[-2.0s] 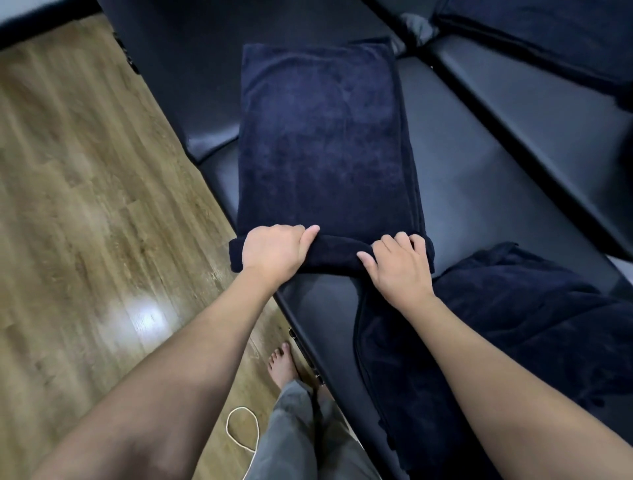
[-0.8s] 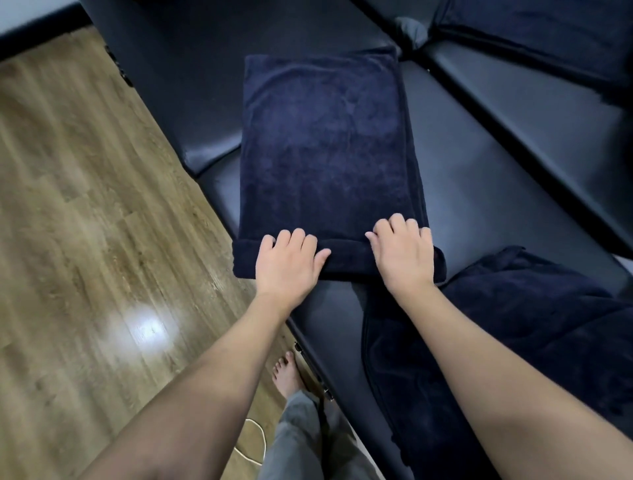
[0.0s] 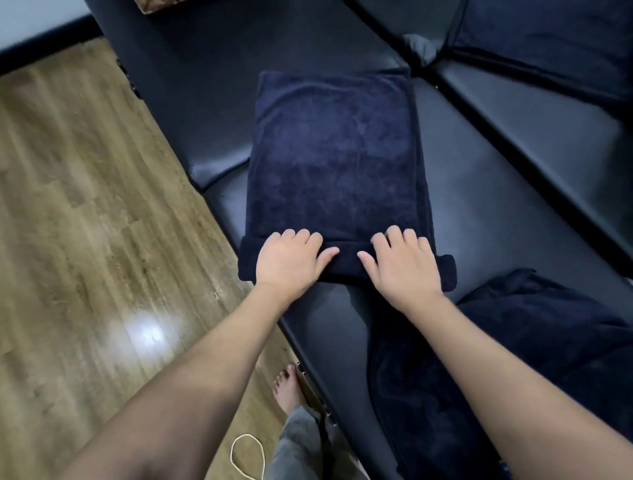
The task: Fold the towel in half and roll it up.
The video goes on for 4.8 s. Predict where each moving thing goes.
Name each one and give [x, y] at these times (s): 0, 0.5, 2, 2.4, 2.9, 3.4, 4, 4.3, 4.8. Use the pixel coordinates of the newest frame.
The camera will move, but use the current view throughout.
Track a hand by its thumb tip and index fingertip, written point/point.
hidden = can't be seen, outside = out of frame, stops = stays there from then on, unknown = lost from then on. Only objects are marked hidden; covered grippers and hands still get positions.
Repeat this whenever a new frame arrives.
plain navy towel: [339, 182] [342, 178] [345, 184] [347, 189] [348, 189] [349, 197] [348, 197] [347, 202] [347, 206]
left hand: [331, 244]/[305, 253] [330, 238]/[310, 245] [342, 223]/[322, 241] [321, 248]/[298, 244] [331, 215]/[308, 235] [335, 242]/[314, 248] [338, 234]/[321, 248] [338, 258]/[321, 243] [349, 221]/[326, 239]
right hand: [364, 249]/[383, 250] [354, 251]/[380, 254] [370, 243]/[385, 251] [370, 224]/[377, 246] [367, 250]/[383, 256] [369, 234]/[376, 252] [373, 236]/[383, 255] [371, 223]/[375, 248] [371, 258]/[381, 243]

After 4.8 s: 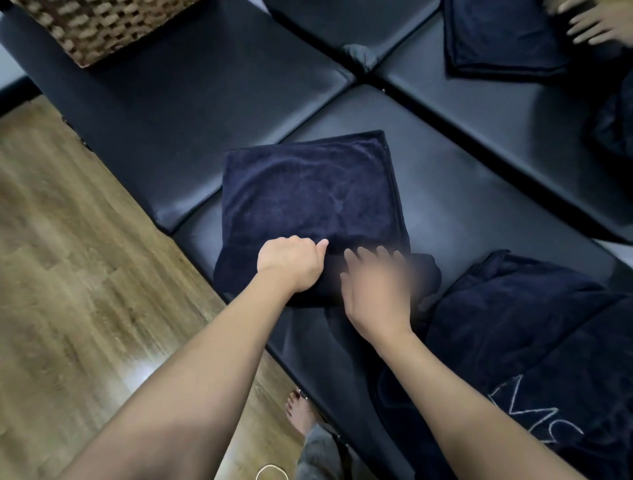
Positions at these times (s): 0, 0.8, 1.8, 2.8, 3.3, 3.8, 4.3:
plain navy towel: [316, 224] [315, 224] [311, 237] [310, 244] [317, 247] [312, 251] [316, 258]
left hand: [322, 238]/[303, 259] [313, 248]/[294, 262] [314, 276]/[293, 268] [311, 277]/[296, 264] [309, 235]/[297, 260] [307, 269]/[296, 263] [308, 253]/[295, 273]
right hand: [349, 271]/[357, 254] [343, 256]/[356, 255] [330, 239]/[346, 261] [325, 241]/[342, 260] [331, 267]/[346, 257] [322, 246]/[342, 260] [334, 261]/[347, 262]

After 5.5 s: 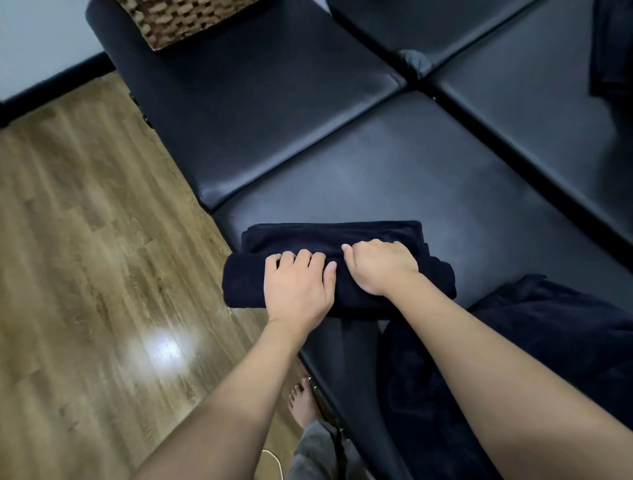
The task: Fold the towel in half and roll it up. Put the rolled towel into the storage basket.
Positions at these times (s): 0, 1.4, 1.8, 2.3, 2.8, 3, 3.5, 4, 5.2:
plain navy towel: [338, 272] [339, 274] [338, 277] [323, 278] [317, 200] [321, 127] hidden hidden outside
left hand: [324, 262]/[311, 273] [330, 250]/[291, 226] [316, 250]/[275, 258] [299, 232]/[296, 241] [296, 139]/[297, 148] [287, 14]/[293, 40] unknown
right hand: [349, 243]/[362, 265] [354, 241]/[359, 260] [351, 244]/[359, 264] [323, 238]/[332, 246] [316, 143]/[321, 172] [322, 15]/[335, 78] unknown

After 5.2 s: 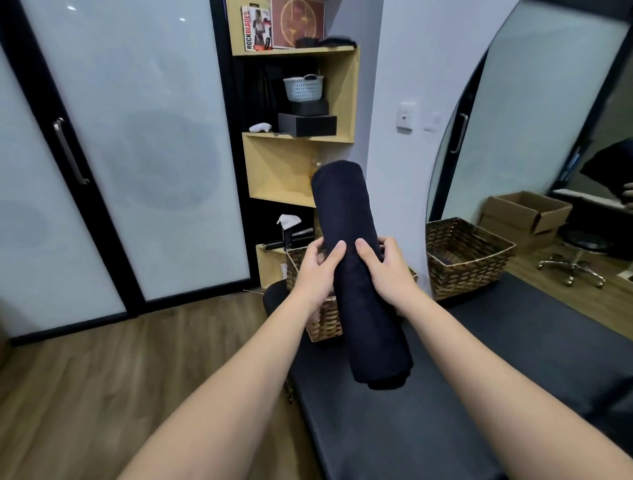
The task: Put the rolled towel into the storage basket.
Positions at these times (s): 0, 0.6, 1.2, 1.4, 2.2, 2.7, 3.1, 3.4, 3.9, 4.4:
plain navy towel: [358, 275] [317, 207] [301, 196] [312, 210] [327, 257] [325, 267] [326, 283] [326, 283] [330, 276] [331, 279]
left hand: [342, 243]/[332, 237] [320, 203]/[312, 198] [316, 208]/[310, 200] [324, 219]/[318, 218] [334, 265]/[325, 270] [331, 248]/[322, 269] [324, 266]/[318, 290] [323, 265]/[318, 288] [334, 283]/[329, 315] [343, 292]/[333, 312]
right hand: [358, 241]/[366, 244] [331, 199]/[340, 199] [321, 201]/[331, 199] [328, 218]/[335, 218] [336, 265]/[341, 266] [335, 276]/[342, 279] [331, 284]/[341, 286] [329, 285]/[342, 286] [351, 287]/[359, 288] [365, 292]/[363, 292]

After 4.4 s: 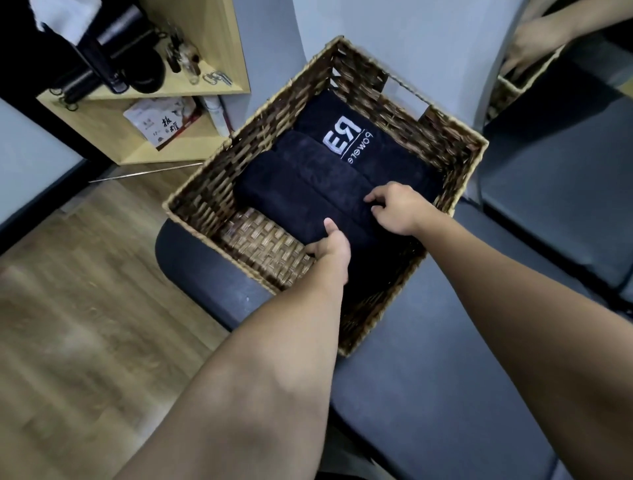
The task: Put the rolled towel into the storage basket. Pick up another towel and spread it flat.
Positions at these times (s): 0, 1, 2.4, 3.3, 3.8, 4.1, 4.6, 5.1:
plain navy towel: [309, 220] [311, 218] [308, 210] [325, 215] [332, 253] [332, 253] [332, 253] hidden
left hand: [328, 216]/[314, 249] [330, 211]/[336, 250] [363, 232]/[348, 257] [331, 178]/[306, 187] [455, 57]/[428, 43] [520, 59]/[488, 40] outside outside
right hand: [377, 208]/[366, 201] [366, 212]/[368, 198] [367, 212]/[366, 202] [373, 188]/[372, 186] [494, 64]/[466, 102] [533, 82]/[509, 92] outside outside

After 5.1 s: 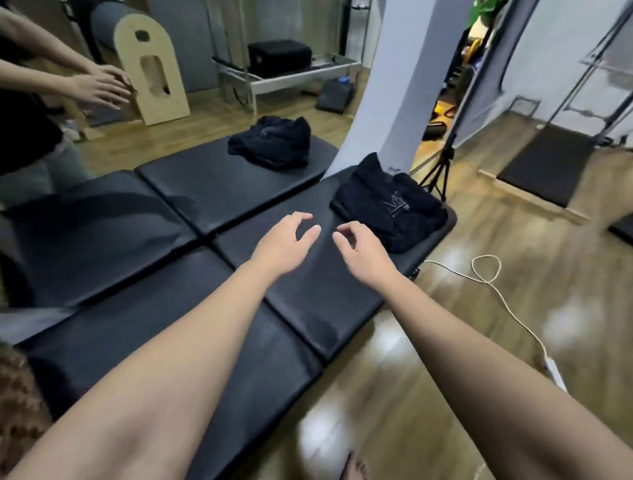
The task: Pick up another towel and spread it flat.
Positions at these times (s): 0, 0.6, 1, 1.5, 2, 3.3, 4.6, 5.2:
navy towel with thin white MR logo: [390, 206] [390, 206] [390, 206] [390, 206] [387, 209] [386, 188] [365, 134] [357, 133]
left hand: [321, 226]/[316, 216] [412, 212]/[403, 206] [399, 196]/[391, 191] [382, 178]/[373, 178] [364, 169]/[359, 174] [352, 161]/[353, 184] [304, 69]/[303, 77] [292, 96]/[291, 103]
right hand: [339, 236]/[341, 232] [428, 224]/[428, 221] [416, 207]/[417, 204] [402, 184]/[404, 183] [379, 169]/[381, 166] [389, 122]/[387, 127] [386, 75]/[398, 86] [379, 64]/[376, 72]

